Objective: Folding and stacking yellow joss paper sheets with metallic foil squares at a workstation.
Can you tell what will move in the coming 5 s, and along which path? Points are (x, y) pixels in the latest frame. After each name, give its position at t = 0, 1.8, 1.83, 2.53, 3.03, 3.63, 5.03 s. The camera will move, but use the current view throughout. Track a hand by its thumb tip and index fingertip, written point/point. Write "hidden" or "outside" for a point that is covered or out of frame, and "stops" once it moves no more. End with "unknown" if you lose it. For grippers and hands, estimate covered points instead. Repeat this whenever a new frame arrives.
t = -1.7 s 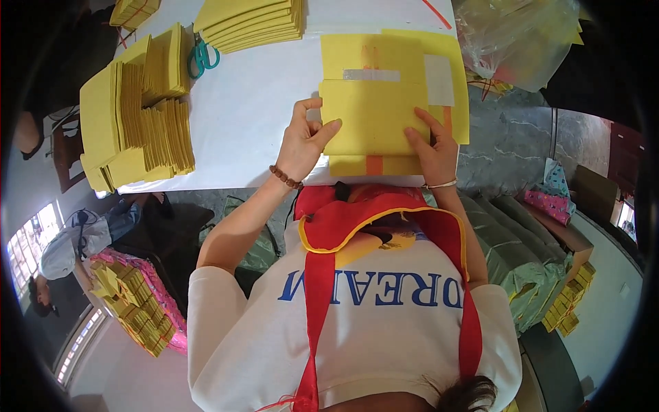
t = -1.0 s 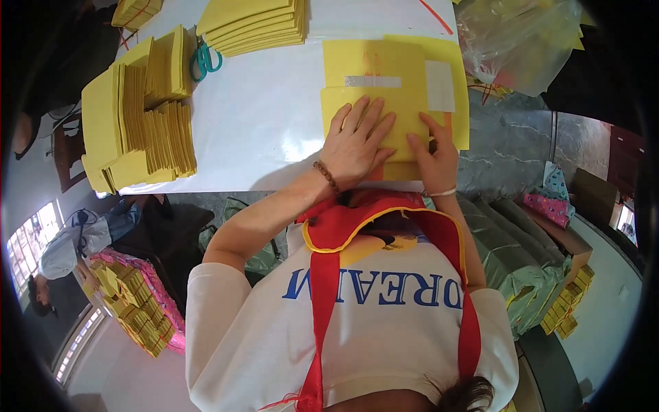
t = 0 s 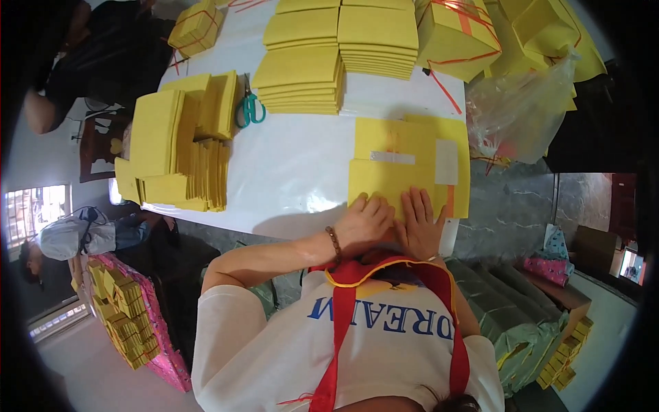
folded yellow joss paper bunch: (391, 191) (377, 94) (377, 94) (375, 95) stops
yellow joss sheet with dull foil square: (445, 163) (445, 163) (445, 163) (444, 164) (443, 168) (442, 175) (442, 178)
left hand: (383, 229)/(391, 207) (372, 108)/(380, 100) (372, 110)/(379, 101) (374, 118)/(377, 98) (374, 121)/(377, 98) (375, 123)/(378, 101) (373, 125)/(382, 101)
right hand: (396, 221)/(406, 194) (415, 213)/(424, 185) (415, 213)/(424, 185) (442, 156)/(445, 136) (434, 147)/(443, 127) (435, 146)/(442, 126) (401, 122)/(398, 132)

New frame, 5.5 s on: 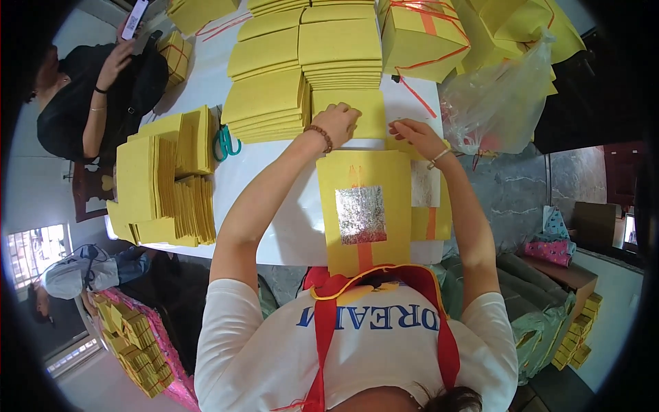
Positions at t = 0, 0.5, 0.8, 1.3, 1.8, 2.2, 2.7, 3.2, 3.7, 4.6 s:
left hand: (351, 133)/(356, 116) (330, 207)/(317, 189) (334, 205)/(321, 184) (331, 176)/(316, 155) (347, 154)/(347, 149) (344, 154)/(343, 146) (333, 142)/(344, 146) (320, 140)/(329, 133) (331, 206)/(324, 182) (342, 255)/(339, 232)
right hand: (396, 124)/(390, 127) (407, 205)/(411, 182) (403, 214)/(411, 189) (400, 211)/(414, 184) (402, 211)/(414, 187) (408, 213)/(412, 202) (410, 204)/(412, 199) (414, 205)/(416, 194) (412, 212)/(412, 195) (406, 242)/(414, 218)

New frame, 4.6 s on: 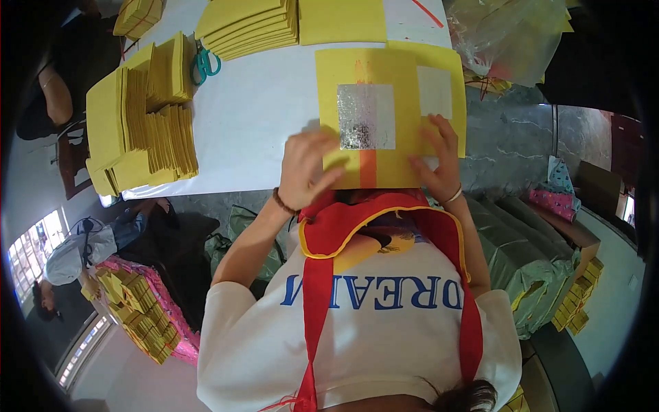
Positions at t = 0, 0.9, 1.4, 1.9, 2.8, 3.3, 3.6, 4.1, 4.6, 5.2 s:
left hand: (340, 169)/(336, 140) (341, 165)/(349, 158) (341, 174)/(350, 165) (338, 180)/(354, 171) (346, 188)/(355, 179) (351, 171)/(351, 165) (348, 163)/(346, 160) (350, 174)/(350, 158) (330, 149)/(345, 130) (340, 154)/(349, 128)
right hand: (416, 154)/(425, 125) (423, 166)/(409, 142) (403, 175)/(403, 139) (395, 177)/(403, 137) (427, 165)/(416, 138) (435, 151)/(415, 136) (424, 157)/(415, 135) (409, 158)/(413, 141) (410, 164)/(413, 146) (403, 161)/(405, 138)

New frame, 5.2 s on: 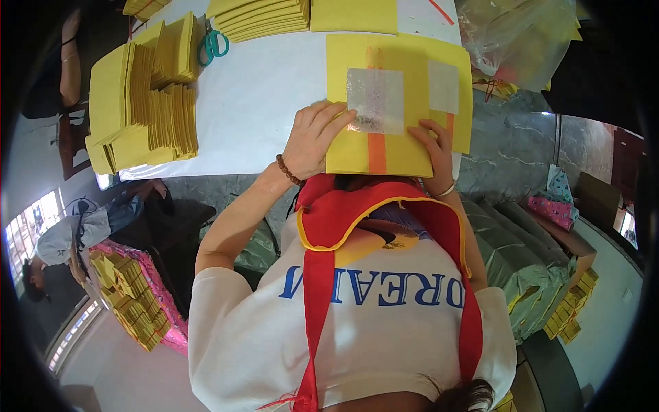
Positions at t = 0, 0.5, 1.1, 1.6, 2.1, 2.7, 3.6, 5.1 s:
folded yellow joss paper bunch: (376, 102) (375, 111) (381, 112) (378, 100) (376, 95) (375, 92) (376, 96) (356, 7)
left hand: (344, 141)/(355, 116) (337, 146)/(350, 126) (339, 134)/(338, 127) (339, 115)/(325, 121) (339, 106)/(327, 109) (384, 124)/(390, 89) (371, 139)/(385, 105) (362, 33)/(364, 13)
right hand: (407, 153)/(410, 130) (411, 155)/(419, 129) (411, 144)/(414, 123) (412, 120)/(424, 96) (409, 110)/(419, 91) (408, 109)/(419, 91) (379, 147)/(388, 113) (404, 138)/(403, 123)

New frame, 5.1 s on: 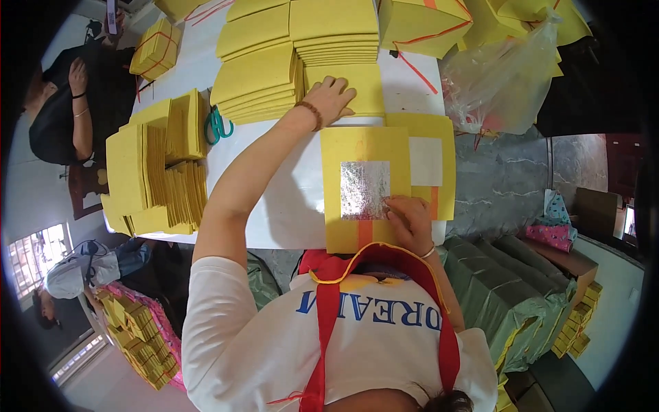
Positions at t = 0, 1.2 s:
folded yellow joss paper bunch: (345, 90) (341, 103)
folded yellow joss paper bunch: (345, 88) (341, 100)
left hand: (352, 111)/(353, 90) (342, 246)/(348, 234)
right hand: (392, 215)/(390, 204) (407, 205)/(398, 197)

